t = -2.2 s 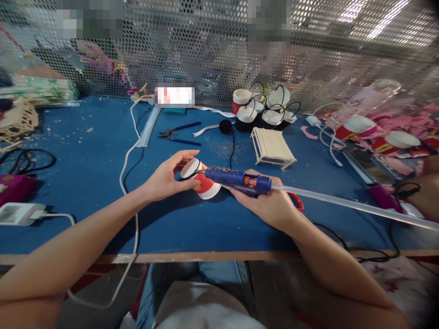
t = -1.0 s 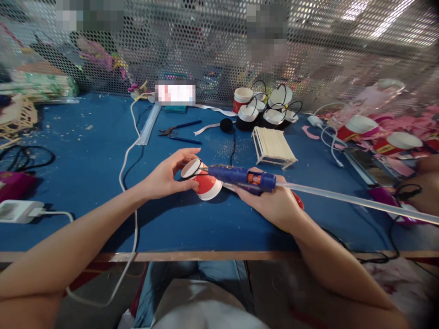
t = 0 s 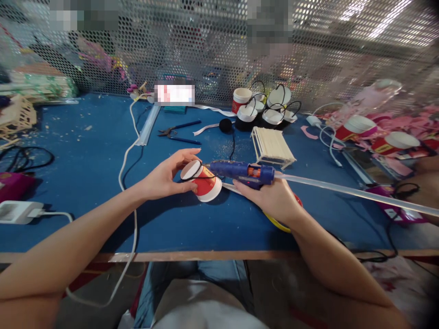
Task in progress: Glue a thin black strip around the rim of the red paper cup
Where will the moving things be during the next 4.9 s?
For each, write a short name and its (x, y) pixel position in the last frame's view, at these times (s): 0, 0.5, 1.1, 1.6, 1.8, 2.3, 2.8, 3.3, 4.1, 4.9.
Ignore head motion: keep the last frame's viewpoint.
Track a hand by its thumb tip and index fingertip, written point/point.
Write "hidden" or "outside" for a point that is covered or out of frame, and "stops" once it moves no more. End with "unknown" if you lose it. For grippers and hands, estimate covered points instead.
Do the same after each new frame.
red paper cup: (202, 182) (202, 182) (203, 182) (202, 181) (202, 182) (202, 182) (202, 181) (203, 182) (201, 189) (205, 195)
blue hot glue gun: (245, 171) (245, 179) (247, 175) (245, 175) (243, 180) (246, 178) (251, 162) (278, 133) (278, 145) (278, 145)
thin black strip: (196, 175) (196, 174) (196, 174) (196, 174) (195, 174) (195, 174) (196, 174) (196, 175) (199, 182) (202, 186)
left hand: (197, 187)/(202, 152) (197, 187)/(202, 151) (197, 187)/(202, 151) (198, 187)/(202, 151) (197, 186)/(201, 150) (197, 186)/(201, 150) (197, 186)/(200, 152) (197, 185)/(200, 151) (198, 192)/(205, 157) (202, 197)/(209, 162)
right hand: (235, 182)/(240, 183) (234, 187)/(241, 190) (235, 184)/(241, 187) (235, 184)/(240, 186) (233, 190)/(240, 191) (234, 188)/(240, 189) (238, 176)/(243, 180) (274, 138)/(280, 148) (210, 186)/(215, 189) (216, 181)/(217, 187)

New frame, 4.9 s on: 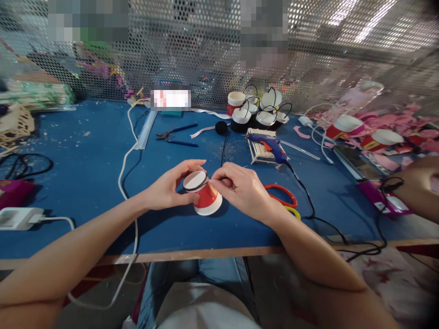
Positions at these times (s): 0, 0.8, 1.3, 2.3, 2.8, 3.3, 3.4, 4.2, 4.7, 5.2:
left hand: (200, 197)/(206, 163) (200, 200)/(208, 164) (200, 203)/(212, 168) (204, 197)/(203, 181) (203, 199)/(203, 180) (183, 160)/(171, 164) (182, 159)/(171, 162) (179, 159)/(172, 160) (178, 160)/(173, 160) (180, 157)/(176, 159)
right hand: (213, 180)/(214, 187) (213, 180)/(214, 184) (214, 181)/(202, 180) (215, 179)/(207, 181) stops

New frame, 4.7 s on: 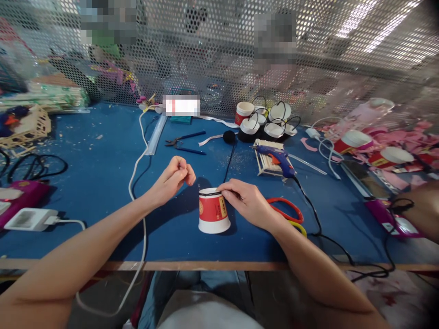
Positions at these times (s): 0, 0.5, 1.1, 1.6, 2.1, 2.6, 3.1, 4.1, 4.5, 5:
red paper cup: (213, 210) (213, 210) (213, 210) (213, 210) (213, 210) (212, 211) (211, 215) (211, 218) (211, 221) (207, 189)
thin black strip: (213, 194) (213, 193) (213, 193) (213, 193) (213, 192) (212, 193) (210, 200) (211, 202) (208, 204) (205, 188)
left hand: (189, 170)/(184, 170) (191, 167)/(187, 170) (193, 170)/(190, 170) (193, 169)/(191, 178) (198, 176)/(192, 176) (198, 173)/(198, 177) (216, 213)/(218, 185) (211, 202)/(218, 185) (214, 212)/(220, 190) (207, 196)/(208, 170)
right hand: (225, 191)/(217, 193) (225, 190)/(217, 192) (225, 190)/(217, 191) (225, 190)/(218, 191) (226, 190)/(218, 192) (223, 192)/(216, 193) (223, 196)/(213, 196) (218, 203)/(212, 201) (215, 206)/(206, 202) (224, 197)/(223, 200)

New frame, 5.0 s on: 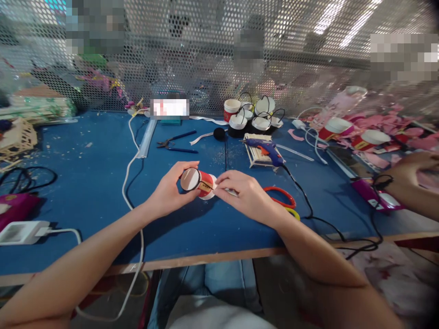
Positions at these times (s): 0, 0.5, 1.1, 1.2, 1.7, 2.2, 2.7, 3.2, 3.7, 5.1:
blue hot glue gun: (268, 149) (264, 146) (260, 140) (251, 147) (241, 178) (236, 184) (236, 188) (237, 183) (236, 187) (235, 190)
right hand: (217, 189)/(216, 193) (266, 154)/(271, 154) (258, 155)/(262, 150) (248, 162)/(252, 162) (231, 188)/(235, 188) (230, 192)/(235, 194) (231, 194)/(235, 195) (232, 193)/(238, 194) (231, 193)/(237, 195) (231, 195)/(237, 198)

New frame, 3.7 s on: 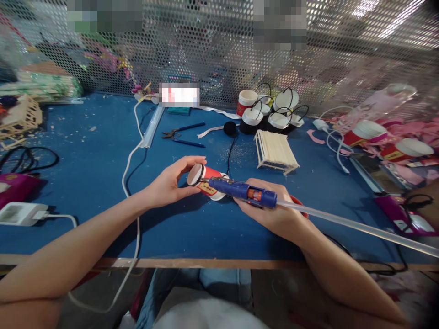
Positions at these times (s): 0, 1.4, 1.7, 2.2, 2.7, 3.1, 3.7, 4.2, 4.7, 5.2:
blue hot glue gun: (245, 192) (243, 195) (248, 186) (250, 183) (250, 186) (246, 194) (250, 185) (251, 183) (248, 193) (251, 184)
right hand: (238, 197)/(244, 200) (238, 200)/(243, 203) (238, 194)/(248, 196) (238, 193)/(244, 189) (239, 195)/(244, 193) (239, 200)/(247, 204) (239, 195)/(245, 192) (240, 194)/(244, 192) (239, 199)/(248, 202) (240, 193)/(245, 191)

